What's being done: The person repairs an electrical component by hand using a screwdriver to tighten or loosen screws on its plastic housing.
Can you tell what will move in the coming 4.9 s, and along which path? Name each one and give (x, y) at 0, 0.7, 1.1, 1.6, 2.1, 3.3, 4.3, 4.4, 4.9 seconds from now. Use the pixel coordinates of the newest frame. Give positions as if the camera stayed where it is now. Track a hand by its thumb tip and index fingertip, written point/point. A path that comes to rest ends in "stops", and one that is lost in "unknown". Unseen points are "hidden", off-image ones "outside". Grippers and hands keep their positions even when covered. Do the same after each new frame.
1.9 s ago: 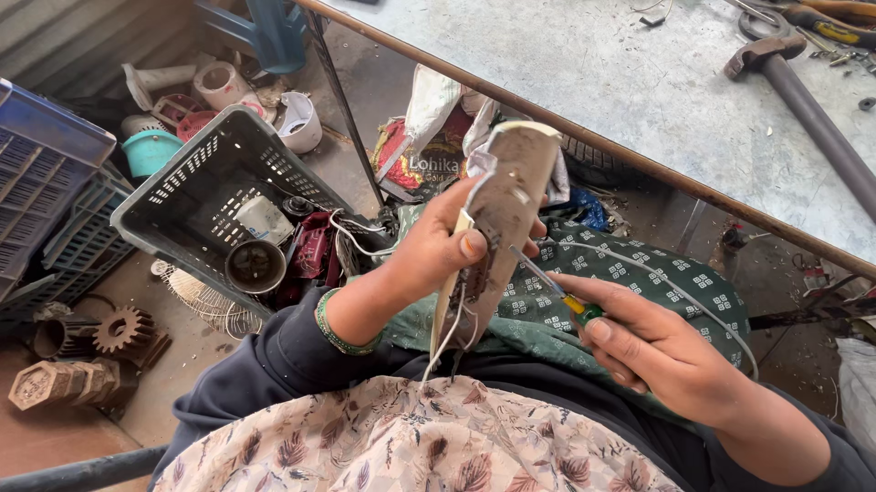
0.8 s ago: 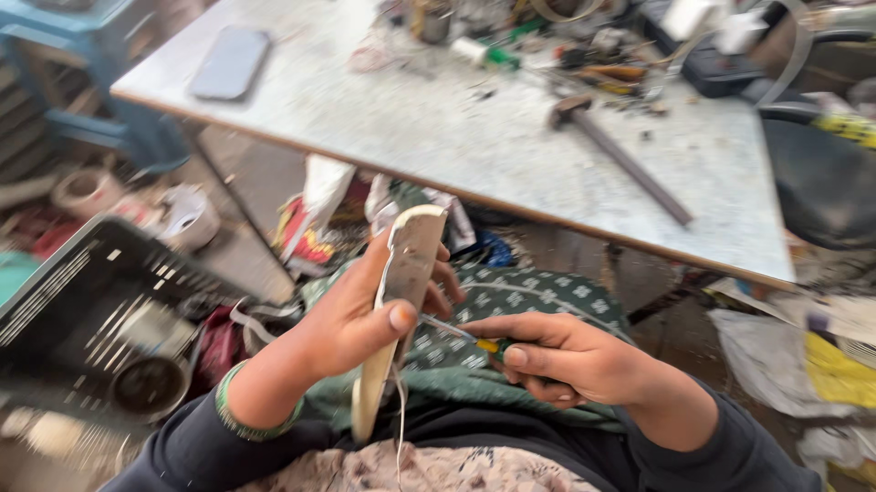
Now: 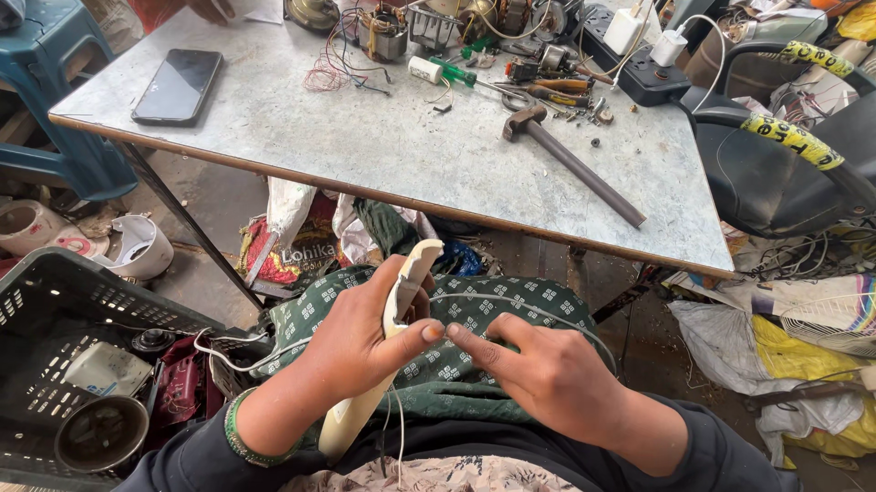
cream plastic housing with white wire: (387, 342) (348, 319) (365, 320) (366, 317) (363, 310) (360, 330) (348, 325) (348, 321) (348, 316)
green and yellow screwdriver: (501, 350) (501, 332) (509, 309) (519, 278) (529, 246) (466, 323) (448, 333) (442, 333) (439, 335)
left hand: (442, 329)/(426, 280) (365, 300)/(382, 254) (390, 289)/(392, 259) (378, 299)/(388, 252) (387, 288)/(383, 256) (387, 298)/(373, 237) (359, 295)/(384, 248) (359, 293)/(391, 248) (363, 294)/(394, 246)
right hand: (487, 367)/(451, 325) (511, 345)/(481, 318) (634, 89)/(609, 116) (573, 195)/(555, 215) (545, 257)/(509, 227) (478, 343)/(437, 302) (465, 343)/(425, 314) (458, 345)/(422, 316) (456, 342)/(419, 320)

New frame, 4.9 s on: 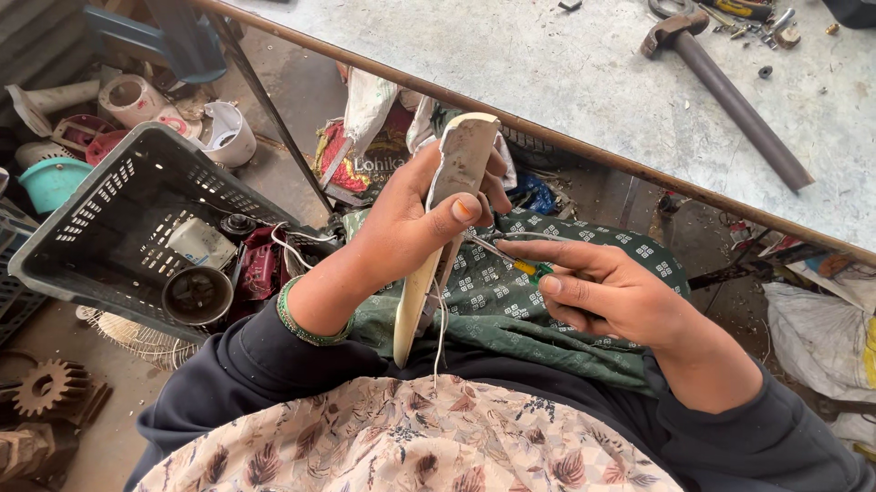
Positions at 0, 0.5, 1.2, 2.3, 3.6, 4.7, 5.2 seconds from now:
cream plastic housing with white wire: (442, 232) (451, 251) (442, 251) (427, 255) (440, 264) (450, 223) (452, 225)
green and yellow screwdriver: (528, 268) (537, 279) (563, 269) (558, 274) (553, 274) (620, 224) (576, 244)
left hand: (469, 209)/(499, 159) (505, 232)/(494, 178) (475, 205)/(489, 165) (461, 209)/(457, 165) (482, 234)/(479, 168) (501, 221)/(510, 136) (496, 216)/(469, 125)
right hand: (548, 278)/(506, 247) (540, 297)/(506, 257) (563, 299)/(550, 254) (557, 299)/(536, 257) (551, 300)/(532, 256) (617, 256)/(610, 216) (581, 266)/(558, 221)

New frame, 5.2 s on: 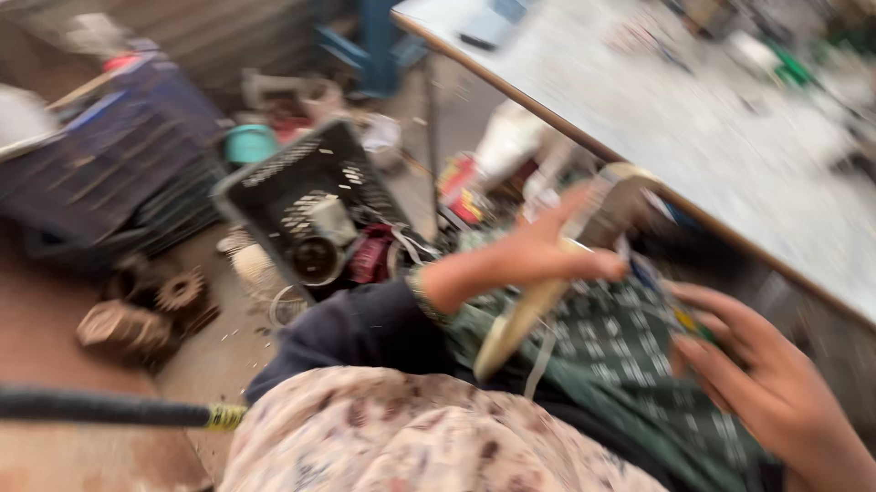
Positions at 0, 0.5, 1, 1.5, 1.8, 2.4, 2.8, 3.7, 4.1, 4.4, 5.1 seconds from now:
cream plastic housing with white wire: (564, 267) (578, 270) (576, 268) (577, 271) (579, 271) (587, 278) (579, 270) (584, 279) (590, 278) (577, 267) (598, 265)
green and yellow screwdriver: (686, 321) (634, 342) (631, 341) (635, 343) (635, 343) (652, 355) (653, 342) (662, 342) (668, 351) (659, 355) (660, 350)
left hand: (614, 269)/(605, 183) (607, 282)/(630, 228) (596, 285)/(626, 222) (598, 288)/(629, 227) (600, 293)/(628, 222) (621, 306)/(639, 248) (616, 284)/(625, 235) (648, 274)/(650, 237) (634, 279)/(655, 239) (612, 253)/(637, 228) (628, 254)/(659, 240)
right hand: (687, 344)/(670, 294) (644, 358)/(611, 309) (644, 357)/(610, 311) (652, 357)/(612, 309) (652, 353)/(612, 312) (637, 374)/(620, 319) (629, 361)/(614, 302) (666, 368)/(651, 303) (680, 364)/(644, 324) (669, 377)/(649, 341) (668, 367)/(643, 330)

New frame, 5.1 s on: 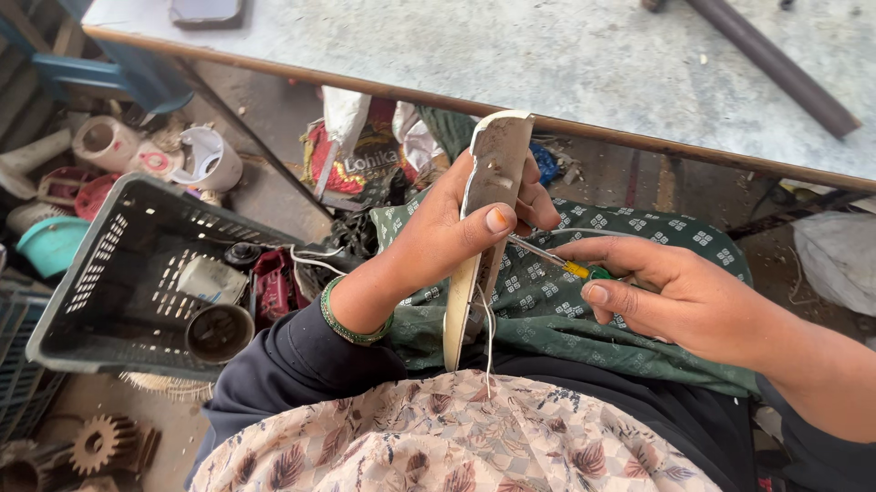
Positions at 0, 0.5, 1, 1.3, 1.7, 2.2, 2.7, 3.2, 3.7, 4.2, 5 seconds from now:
cream plastic housing with white wire: (482, 232) (516, 228) (498, 246) (520, 240) (532, 242) (527, 233) (491, 223) (489, 226) (494, 228) (505, 246) (501, 243)
green and yellow screwdriver: (580, 271) (607, 277) (662, 222) hidden hidden hidden (633, 174) (576, 257) (594, 253) (616, 263) (619, 255)
left hand: (501, 218)/(531, 170) (544, 216)/(570, 170) (527, 186)/(556, 146) (532, 192)/(566, 142) (551, 190)/(566, 141) (553, 176)/(551, 132) (506, 164)/(515, 124) (511, 190)/(531, 144) (530, 203)/(544, 153) (553, 228)/(564, 145) (558, 214)/(567, 133)
right hand: (594, 287)/(558, 256) (620, 296)/(584, 259) (675, 244)/(629, 209) outside outside outside (654, 199)/(598, 161) (592, 273)/(548, 235) (604, 278)/(564, 231) (623, 286)/(584, 241) (630, 281)/(589, 235)

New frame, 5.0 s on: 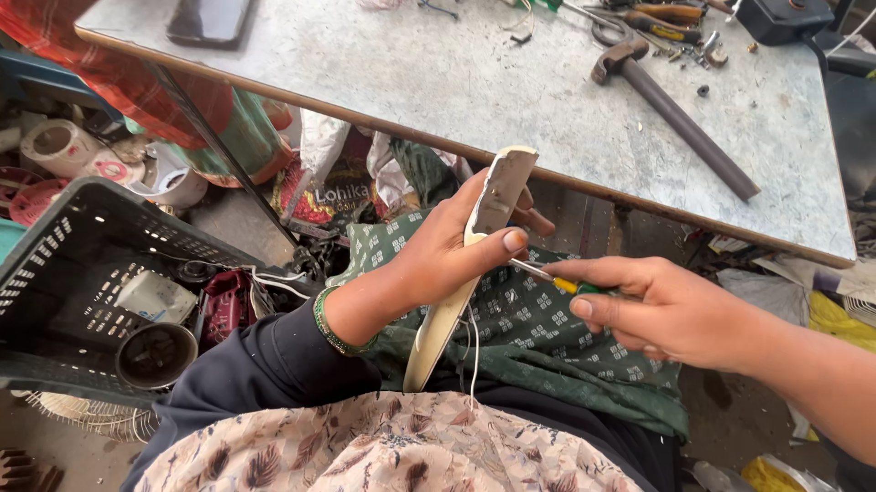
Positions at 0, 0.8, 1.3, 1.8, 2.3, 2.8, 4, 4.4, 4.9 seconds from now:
green and yellow screwdriver: (568, 286) (573, 291) (573, 298) (583, 291) (569, 302) (571, 299) (568, 307) (568, 304) (575, 288)
left hand: (518, 242)/(529, 175) (516, 243)/(531, 180) (526, 260)/(539, 185) (514, 248)/(527, 191) (509, 250)/(534, 187) (501, 245)/(525, 173) (498, 247)/(527, 177) (502, 249)/(528, 180) (518, 243)/(523, 196)
right hand: (576, 309)/(543, 266) (586, 309)/(556, 285) (588, 300)/(547, 290) (582, 319)/(544, 261) (576, 321)/(533, 282) (605, 306)/(559, 290) (597, 307)/(548, 296) (599, 304)/(550, 292) (585, 316)/(539, 267)

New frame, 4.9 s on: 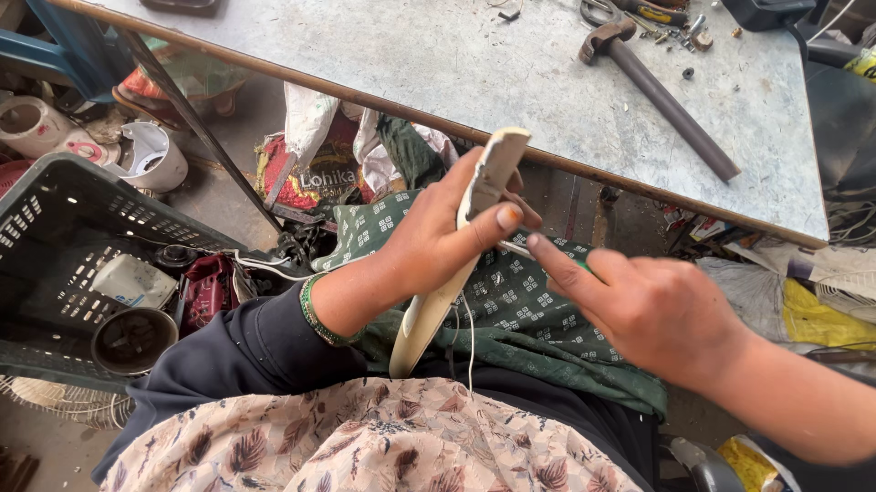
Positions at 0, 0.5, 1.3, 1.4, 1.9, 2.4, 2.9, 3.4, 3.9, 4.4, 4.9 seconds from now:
cream plastic housing with white wire: (460, 251) (459, 247) (468, 243) (467, 241) (483, 248) (476, 248) (475, 253) (459, 250) (452, 240) (470, 246) (463, 254)
green and yellow screwdriver: (569, 267) (556, 279) (591, 232) (586, 234) (583, 257) (590, 249) (579, 267) (559, 256) (554, 245) (570, 244) (558, 253)
left hand: (515, 217)/(519, 170) (502, 217)/(520, 167) (533, 194)/(525, 153) (527, 186)/(520, 138) (545, 217)/(543, 149) (538, 209)/(530, 163) (537, 223)/(538, 172) (507, 205)/(512, 168) (501, 192)/(498, 152) (523, 194)/(526, 160) (519, 215)/(512, 174)
right hand: (578, 296)/(533, 245) (574, 294)/(529, 261) (602, 242)/(554, 214) (605, 248)/(555, 219) (588, 254)/(561, 247) (620, 262)/(554, 234) (573, 290)/(555, 246) (571, 277)/(557, 214) (593, 283)/(530, 236) (583, 260)/(569, 233) (558, 258)/(537, 247)

